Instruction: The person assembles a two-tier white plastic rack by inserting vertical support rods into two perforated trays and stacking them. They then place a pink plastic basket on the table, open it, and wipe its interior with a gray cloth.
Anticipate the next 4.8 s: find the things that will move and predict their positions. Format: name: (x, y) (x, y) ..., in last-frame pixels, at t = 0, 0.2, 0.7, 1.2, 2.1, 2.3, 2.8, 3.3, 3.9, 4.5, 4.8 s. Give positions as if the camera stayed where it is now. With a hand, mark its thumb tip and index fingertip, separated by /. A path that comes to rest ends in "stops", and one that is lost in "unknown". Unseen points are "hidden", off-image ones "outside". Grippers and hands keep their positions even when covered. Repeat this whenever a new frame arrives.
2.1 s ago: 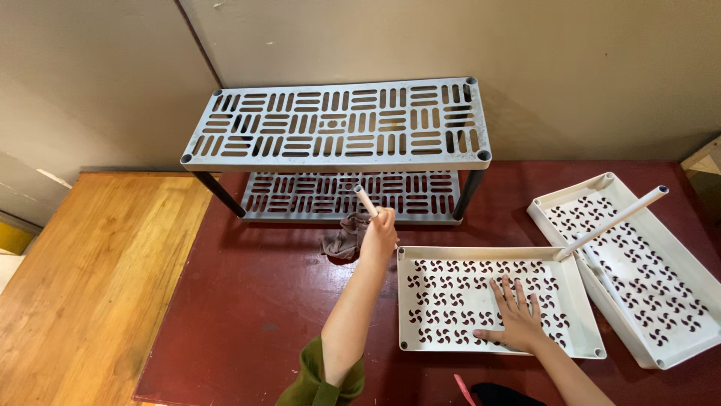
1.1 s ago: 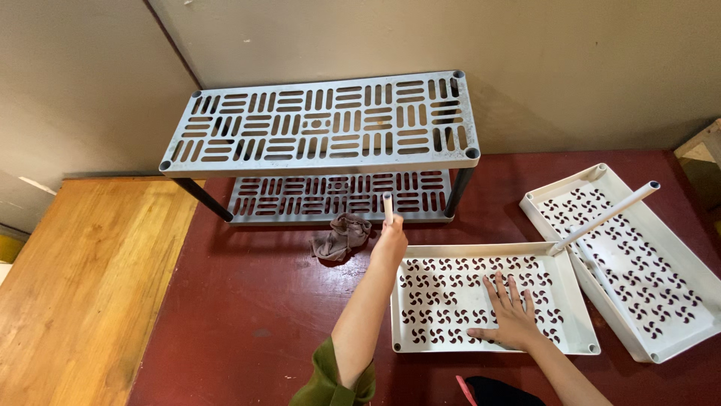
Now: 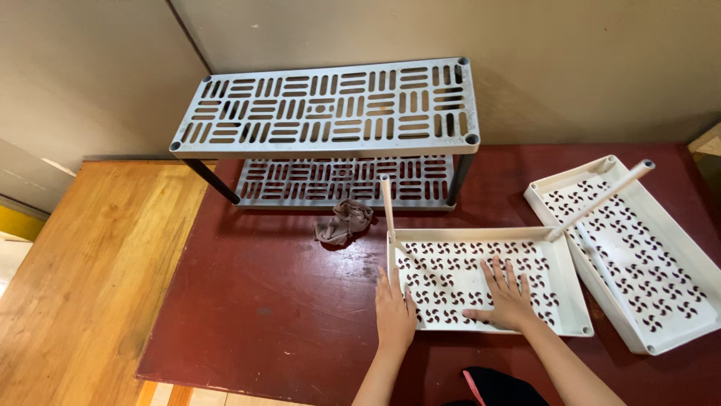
white support rod: (599, 259) (599, 259) (588, 267) (607, 262) (642, 313) (675, 320) (659, 319) (668, 319) (653, 314) stops
left hand: (409, 291)/(394, 265) (429, 305)/(417, 279) (498, 314)/(482, 291) (499, 316)/(487, 296) (500, 306)/(485, 290) (500, 306)/(485, 290) (500, 306)/(485, 289) (499, 305)/(485, 289) stops
right hand: (464, 317)/(483, 262) (486, 290)/(495, 261) (588, 284)/(613, 279) (607, 284)/(614, 280) (611, 319)/(612, 312) (633, 322)/(633, 316) (622, 326)/(620, 313) (625, 324)/(620, 316) (606, 321)/(606, 311) (599, 310)/(598, 306) (590, 317)/(607, 283)

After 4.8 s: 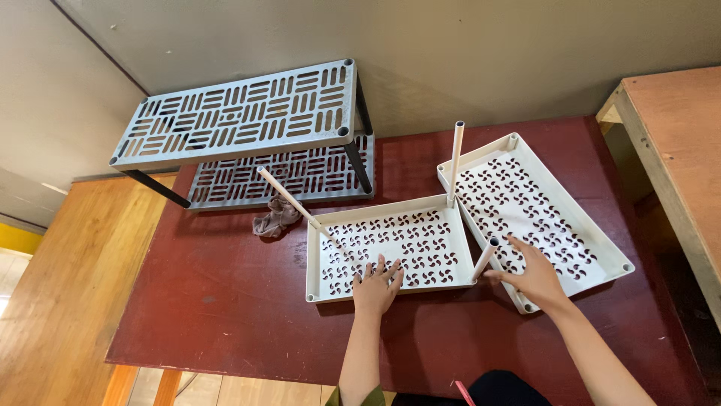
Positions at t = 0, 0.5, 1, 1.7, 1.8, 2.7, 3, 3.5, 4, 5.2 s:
white support rod: hidden (487, 235) (529, 169) (396, 186) (366, 215) (282, 255) (292, 260) (286, 267) (296, 263) (295, 260)
left hand: (403, 273)/(398, 261) (402, 274)/(398, 261) (404, 273)/(400, 260) (357, 249)/(353, 233) (339, 244)/(326, 225) (289, 262)/(299, 264) (297, 267)/(305, 276) (296, 270)/(304, 274) (301, 264)/(308, 275) (299, 251)/(306, 278)
right hand: (484, 277)/(504, 245) (497, 271)/(510, 259) (564, 212)/(552, 226) (446, 236)/(460, 228) (413, 249)/(428, 234) (383, 292)/(390, 269) (393, 288)/(393, 275) (392, 284)/(394, 277) (390, 284)/(394, 277) (392, 283)/(400, 276)

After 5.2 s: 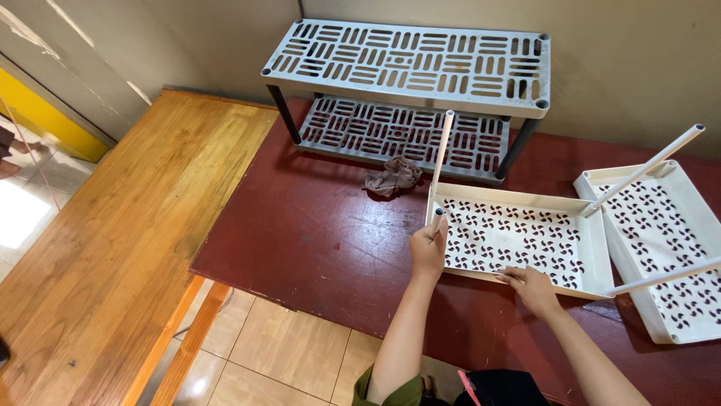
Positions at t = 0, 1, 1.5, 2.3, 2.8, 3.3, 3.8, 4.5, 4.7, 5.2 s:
white support rod: (669, 276) (669, 276) (669, 276) (669, 276) (685, 308) (720, 306) outside outside outside outside
white support rod: (435, 227) (443, 219) (438, 227) (440, 248) (477, 249) (490, 238) (495, 244) (484, 236) (472, 238) (519, 237)
left hand: (445, 219)/(439, 247) (460, 201)/(450, 236) (449, 202)/(442, 232) (416, 208)/(428, 227) (425, 191)/(429, 201) (428, 188)/(431, 204) (430, 191)/(433, 206) (417, 191)/(426, 206) (418, 186)/(422, 198) (523, 266)/(505, 244)
right hand: (500, 278)/(504, 274) (500, 276)/(504, 272) (495, 278)/(498, 269) (603, 268)/(609, 243) (700, 251)/(714, 245) (688, 254)/(696, 289) (711, 254)/(694, 279) (666, 259)/(669, 288) (661, 265)/(680, 296) (642, 301)/(658, 278)

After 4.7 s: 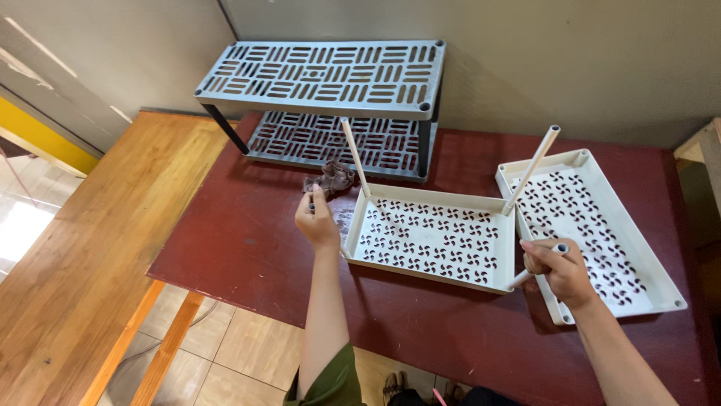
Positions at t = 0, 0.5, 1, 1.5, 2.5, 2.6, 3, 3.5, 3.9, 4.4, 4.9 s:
white perforated tray: (586, 232) (586, 232) (594, 240) (649, 198) (545, 138) (525, 151) (482, 136) (439, 143) (430, 155) (450, 152) (448, 152)
white support rod: (535, 268) (554, 254) stops
white support rod: (321, 226) (350, 222) (350, 222) (350, 222) (350, 222) (350, 222) (350, 222) (350, 222) (342, 233) (342, 229) (341, 227)
left hand: (315, 186)/(325, 197) (443, 256)/(429, 236) (446, 269)/(441, 258) (445, 270)/(441, 255) (375, 173)/(363, 156) (367, 156)/(345, 149) (340, 159)/(332, 150) (299, 163)/(279, 157) (310, 206)/(322, 198) (298, 198)/(330, 198) (300, 188)/(332, 187)
right hand: (532, 244)/(549, 272) (527, 280)/(547, 258) (550, 286)/(553, 279) (596, 263)/(601, 254) (605, 228)/(579, 211) (592, 229)/(566, 211) (537, 217)/(524, 204) (504, 209)/(494, 191) (489, 212)/(474, 195) (516, 219)/(502, 199) (517, 220)/(503, 202)

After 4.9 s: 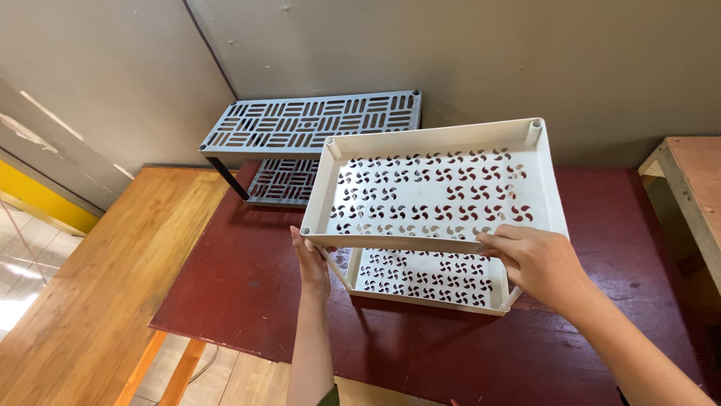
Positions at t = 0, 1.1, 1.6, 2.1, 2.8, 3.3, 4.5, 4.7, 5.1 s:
white perforated tray: (430, 188) (430, 190) (429, 191) (430, 186) (420, 197) (415, 198) (415, 200) (416, 200) (414, 190)
white support rod: (333, 267) (332, 271) (335, 273) (338, 269) (329, 274) stops
left hand: (293, 232)/(324, 228) (306, 227)/(315, 223) (304, 227)/(315, 218) (301, 229)/(313, 216) (301, 230)/(294, 212) (299, 228)/(299, 209) (290, 227)/(302, 217) (290, 228)/(302, 217) (289, 229)/(309, 221)
right hand: (495, 253)/(480, 236) (500, 249)/(482, 232) (498, 251)/(481, 233) (494, 247)/(475, 232) (483, 259)/(467, 238) (529, 249)/(522, 241) (537, 242)/(512, 248) (537, 244)/(512, 250) (532, 244)/(525, 257)

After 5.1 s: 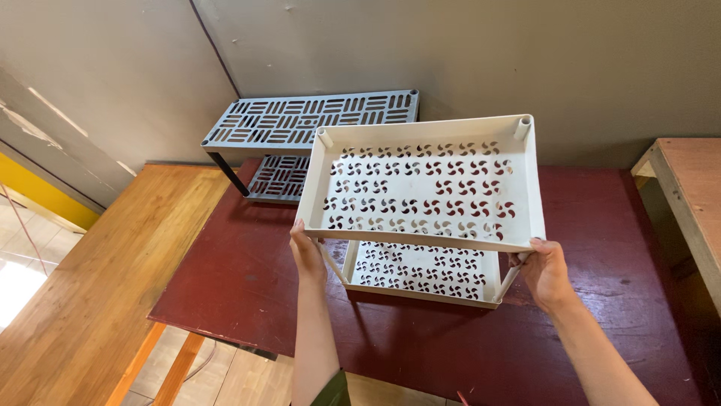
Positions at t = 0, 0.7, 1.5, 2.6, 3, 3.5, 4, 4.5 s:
white perforated tray: (419, 184) (423, 191) (425, 193) (419, 198) (423, 203) (431, 215) (422, 219) (420, 210)
left hand: (298, 220)/(316, 214) (305, 217)/(307, 205) (304, 220)/(292, 206) (300, 217)/(311, 207) (316, 184)/(320, 176) (324, 145)/(332, 155) (323, 147)/(329, 165) (324, 143)/(322, 154)
right hand: (533, 237)/(526, 249) (533, 238)/(517, 224) (533, 242)/(517, 242) (551, 146)/(540, 150) (526, 137)/(509, 159) (529, 143)/(520, 167) (523, 149)/(512, 171) (519, 142)/(515, 154)

